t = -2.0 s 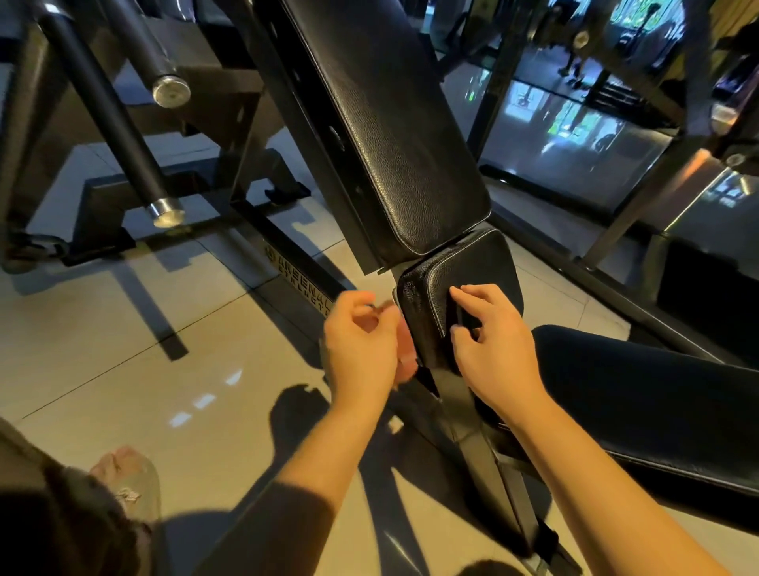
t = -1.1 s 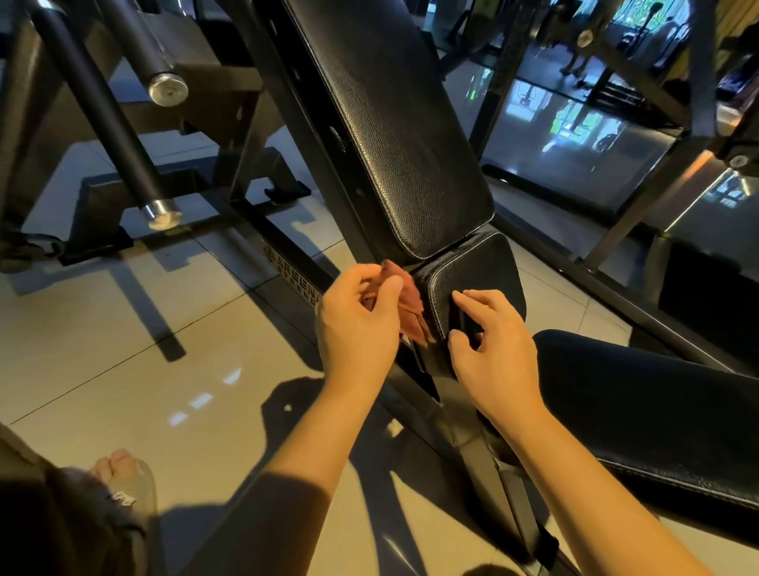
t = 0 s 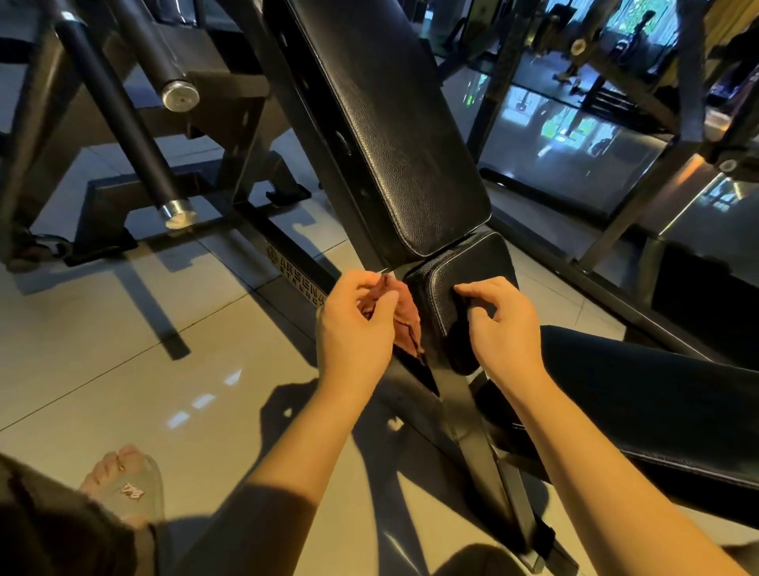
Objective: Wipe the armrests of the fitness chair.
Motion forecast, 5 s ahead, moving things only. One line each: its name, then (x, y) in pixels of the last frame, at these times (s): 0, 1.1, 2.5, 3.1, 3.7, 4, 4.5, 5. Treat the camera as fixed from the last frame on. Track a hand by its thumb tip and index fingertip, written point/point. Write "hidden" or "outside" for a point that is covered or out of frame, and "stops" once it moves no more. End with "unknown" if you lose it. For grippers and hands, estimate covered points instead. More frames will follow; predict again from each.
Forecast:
reddish-brown cleaning cloth: (404, 316) (436, 370) (351, 215) (341, 171) (374, 236) (335, 150) (329, 142) (343, 174)
left hand: (391, 293)/(387, 284) (419, 346)/(415, 341) (356, 183)/(352, 171) (338, 135)/(336, 127) (374, 200)/(372, 189) (326, 110)/(324, 102) (317, 101)/(313, 93) (338, 140)/(334, 129)
right hand: (478, 302)/(458, 281) (469, 299)/(456, 279) (399, 224)/(405, 179) (395, 243)/(402, 177) (399, 218)/(403, 182) (402, 212)/(401, 180) (399, 182)/(398, 148) (400, 179)/(397, 149)

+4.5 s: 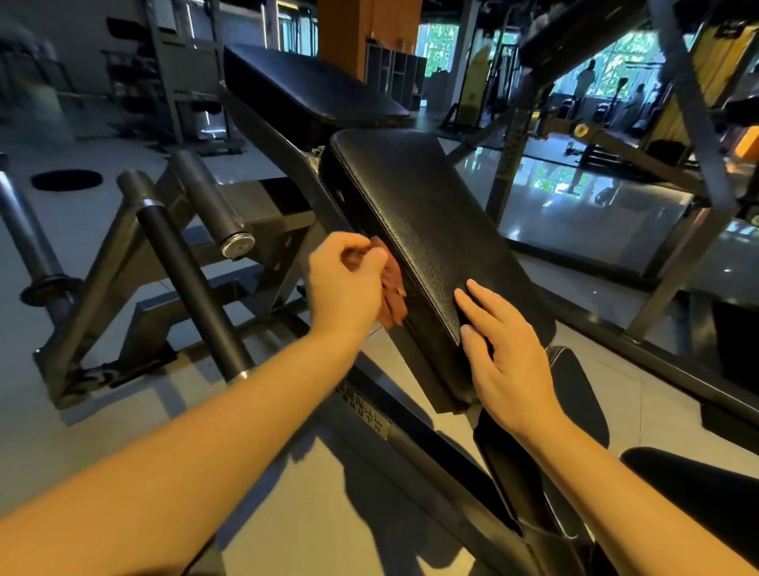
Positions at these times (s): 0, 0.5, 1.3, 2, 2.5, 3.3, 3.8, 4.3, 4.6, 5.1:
reddish-brown cleaning cloth: (390, 287) (408, 319) (373, 256) (388, 291) (365, 247) (385, 291) (387, 292) (386, 300) (287, 166) (321, 171)
left hand: (378, 252)/(373, 244) (400, 285)/(396, 276) (358, 221)/(353, 215) (378, 252)/(375, 246) (355, 205)/(354, 199) (380, 250)/(380, 244) (380, 250)/(380, 245) (378, 260)/(378, 255) (272, 114)/(264, 109) (317, 143)/(311, 135)
right hand: (467, 321)/(459, 285) (468, 320)/(459, 286) (458, 300)/(452, 274) (438, 284)/(435, 253) (423, 287)/(426, 246) stops

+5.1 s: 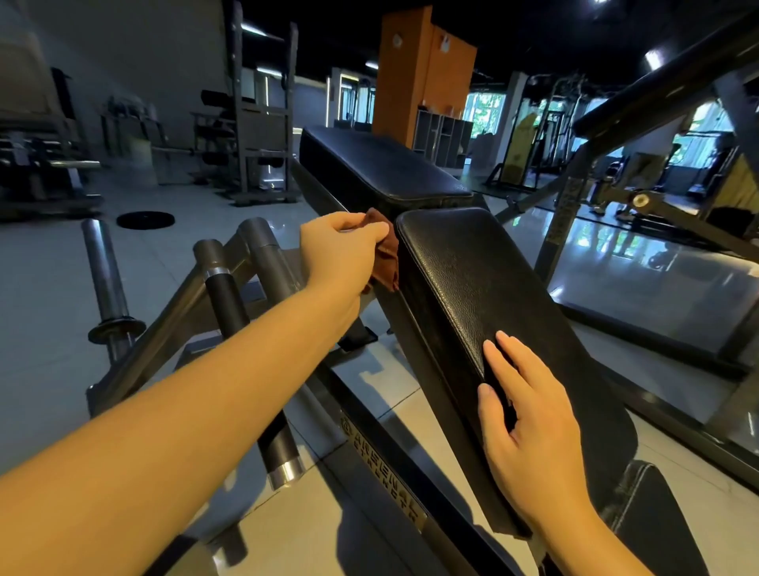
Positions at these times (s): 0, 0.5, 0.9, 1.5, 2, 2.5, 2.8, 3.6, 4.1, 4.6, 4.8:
reddish-brown cleaning cloth: (384, 251) (385, 253) (391, 263) (431, 345) (437, 387) (463, 442) (458, 340) (482, 421) (449, 390) (447, 514) (375, 501)
left hand: (383, 223)/(379, 217) (372, 230)/(358, 221) (377, 244)/(368, 231) (429, 337)/(427, 319) (424, 366)/(426, 345) (447, 410)/(454, 390) (439, 325)/(435, 312) (473, 423)/(472, 408) (435, 375)/(428, 360) (446, 468)/(439, 456) (379, 451)/(377, 441)
right hand: (482, 385)/(490, 337) (483, 386)/(491, 338) (485, 388)/(490, 341) (483, 386)/(489, 340) (507, 379)/(490, 340) (521, 373)/(494, 344) (530, 368)/(497, 345) (553, 359)/(506, 356) (554, 363)/(503, 366) (549, 379)/(516, 388) (418, 481)/(398, 463)

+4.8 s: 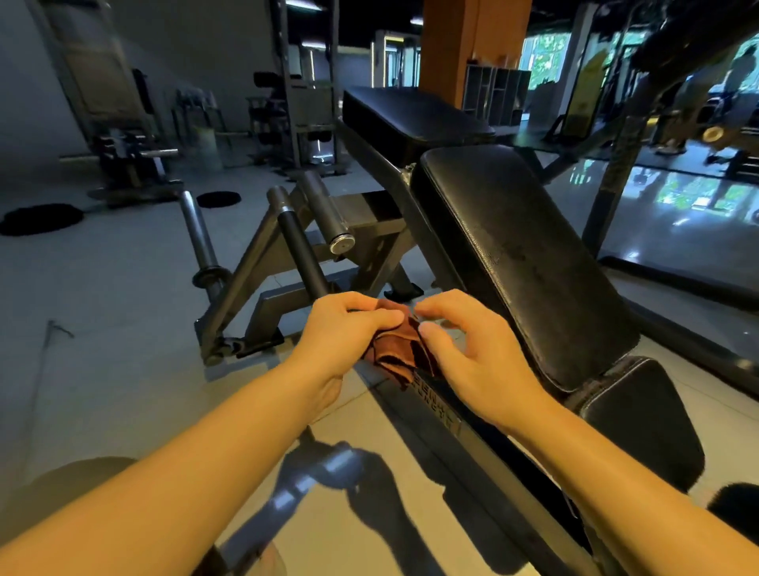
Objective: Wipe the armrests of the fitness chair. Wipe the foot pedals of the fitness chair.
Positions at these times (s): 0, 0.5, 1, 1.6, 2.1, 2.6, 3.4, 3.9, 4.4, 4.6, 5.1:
reddish-brown cleaning cloth: (397, 344) (232, 403) (94, 427) outside hidden outside outside outside outside outside outside
left hand: (399, 312)/(398, 307) (221, 382)/(222, 359) (22, 433)/(40, 390) outside unknown
right hand: (424, 323)/(411, 314) (232, 360)/(206, 373) (100, 355)/(94, 368) outside unknown

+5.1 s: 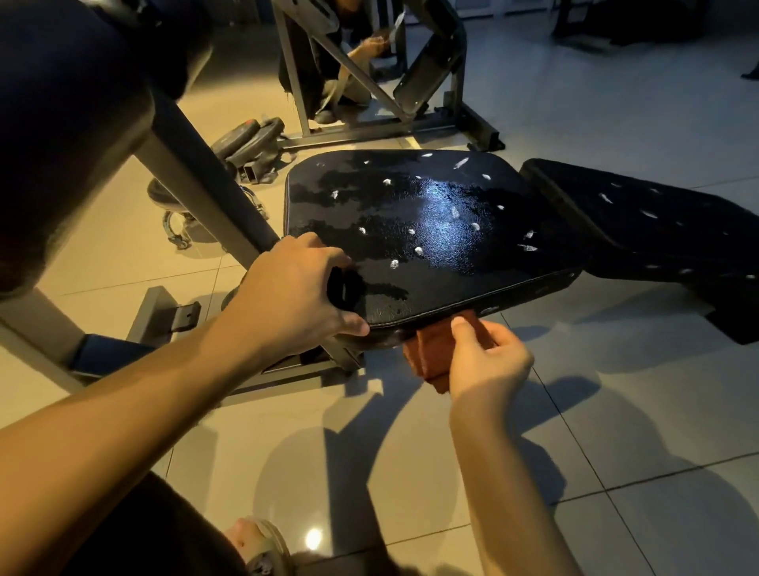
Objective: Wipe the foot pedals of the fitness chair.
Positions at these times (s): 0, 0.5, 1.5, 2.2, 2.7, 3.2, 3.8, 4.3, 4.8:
reddish-brown cleaning cloth: (436, 350) (358, 382) (379, 367) (385, 365) (369, 376) (381, 382) (396, 379) (427, 368) (433, 346)
left hand: (373, 322)/(354, 256) (375, 323)/(332, 253) (372, 324)/(327, 249) stops
right hand: (455, 317)/(458, 330) (383, 339)/(385, 345) (409, 333)/(411, 335) (411, 329)/(423, 330) (396, 340)/(408, 338) (408, 341)/(407, 348) (421, 333)/(420, 329) (449, 321)/(448, 320) (459, 316)/(471, 311)

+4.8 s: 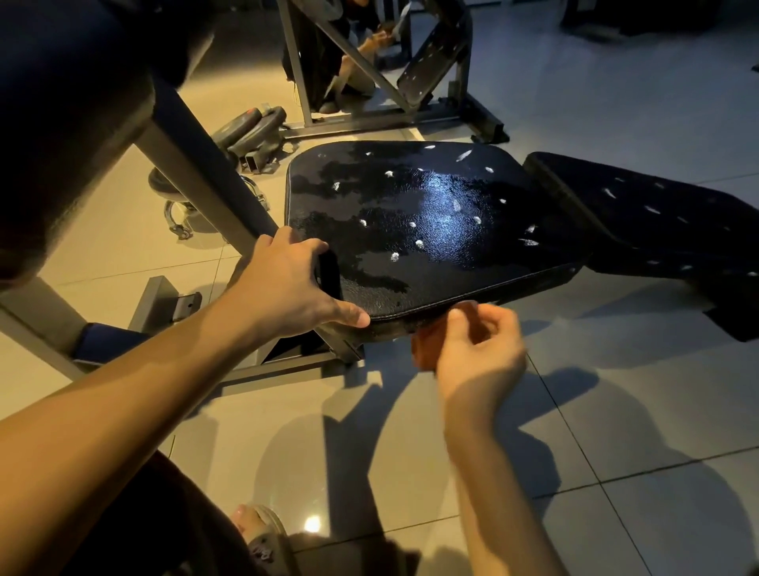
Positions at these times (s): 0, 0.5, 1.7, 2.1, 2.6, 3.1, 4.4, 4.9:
reddish-brown cleaning cloth: (433, 338) (395, 354) (380, 353) (390, 354) (456, 335) (500, 317) (543, 301) (538, 305)
left hand: (372, 315)/(328, 241) (366, 307)/(325, 240) (354, 290)/(334, 244) (357, 291)/(331, 242) (432, 310)/(422, 253) (449, 304)/(435, 239) (486, 290)/(474, 252) (481, 284)/(470, 257)
right hand: (460, 310)/(471, 305) (420, 328)/(431, 321) (403, 329)/(422, 325) (418, 323)/(429, 318) (488, 306)/(501, 299) (530, 289)/(538, 285) (577, 272)/(582, 267) (574, 274)/(577, 268)

